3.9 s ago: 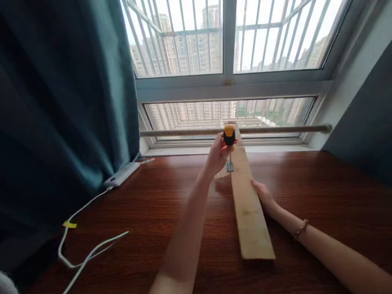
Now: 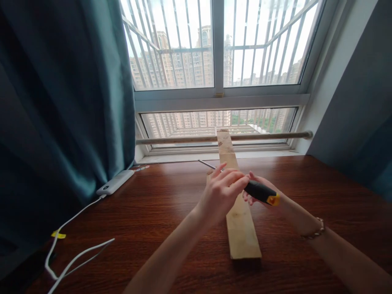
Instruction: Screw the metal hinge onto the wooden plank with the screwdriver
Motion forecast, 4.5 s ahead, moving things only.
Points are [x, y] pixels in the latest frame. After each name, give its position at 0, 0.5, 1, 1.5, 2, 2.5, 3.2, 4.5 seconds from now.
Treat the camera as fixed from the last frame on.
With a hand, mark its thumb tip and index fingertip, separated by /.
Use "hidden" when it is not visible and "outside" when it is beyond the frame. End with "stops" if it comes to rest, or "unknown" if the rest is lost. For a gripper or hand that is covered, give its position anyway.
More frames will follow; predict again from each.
yellow and black screwdriver: [250, 187] [274, 204] [279, 194] [284, 195] stops
small wooden piece with metal hinge: [212, 176] [212, 176] [212, 175] [212, 175] [209, 172] [211, 170] [212, 169] [219, 165]
left hand: [242, 187]/[252, 184] [242, 202]/[244, 188] [204, 175]/[207, 177] [205, 176]/[208, 178] [205, 177]/[206, 175] [217, 182]/[211, 174] [218, 184]/[213, 172] [221, 188]/[220, 175]
right hand: [249, 175]/[241, 186] [272, 198]/[265, 198] [280, 199]/[281, 193] [284, 197]/[288, 194] [266, 193]/[266, 180] [219, 182]/[219, 167] [223, 180]/[224, 167] [230, 176]/[225, 163]

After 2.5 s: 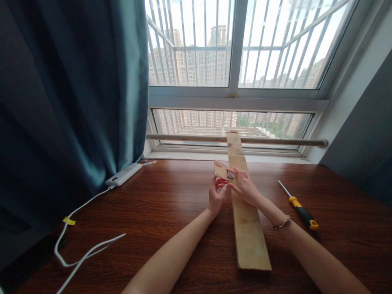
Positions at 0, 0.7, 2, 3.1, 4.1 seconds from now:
small wooden piece with metal hinge: [222, 171] [223, 170] [231, 167] [241, 172] [240, 170]
left hand: [226, 185]/[221, 175] [227, 187]/[222, 174] [230, 191]/[231, 177] [233, 194]/[236, 181] [233, 190]/[231, 182]
right hand: [228, 184]/[229, 169] [232, 183]/[234, 170] [241, 179]/[238, 166] [255, 177]/[251, 170] [265, 195]/[261, 187]

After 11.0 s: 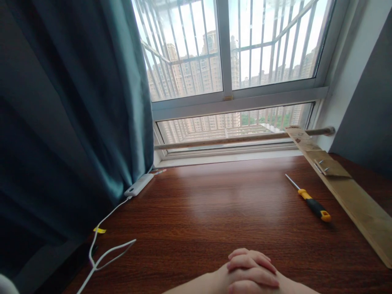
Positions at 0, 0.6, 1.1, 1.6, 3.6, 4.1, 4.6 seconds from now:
left hand: [246, 258]/[238, 243] [244, 250]/[244, 244] [247, 245]/[246, 242] [248, 246]/[248, 241] [246, 261]/[242, 245] [247, 261]/[246, 243] [266, 263]/[269, 274]
right hand: [248, 260]/[249, 247] [244, 289]/[230, 291] [245, 288]/[230, 287] [247, 285]/[230, 281] unknown

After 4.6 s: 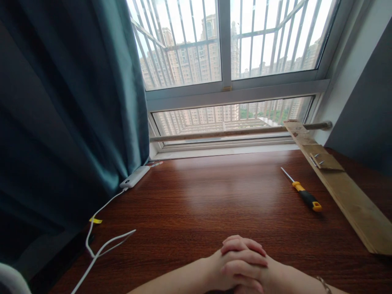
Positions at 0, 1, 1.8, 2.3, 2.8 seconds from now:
left hand: [259, 250]/[261, 259] [243, 240]/[240, 229] [245, 240]/[245, 235] [234, 246]/[232, 232] unknown

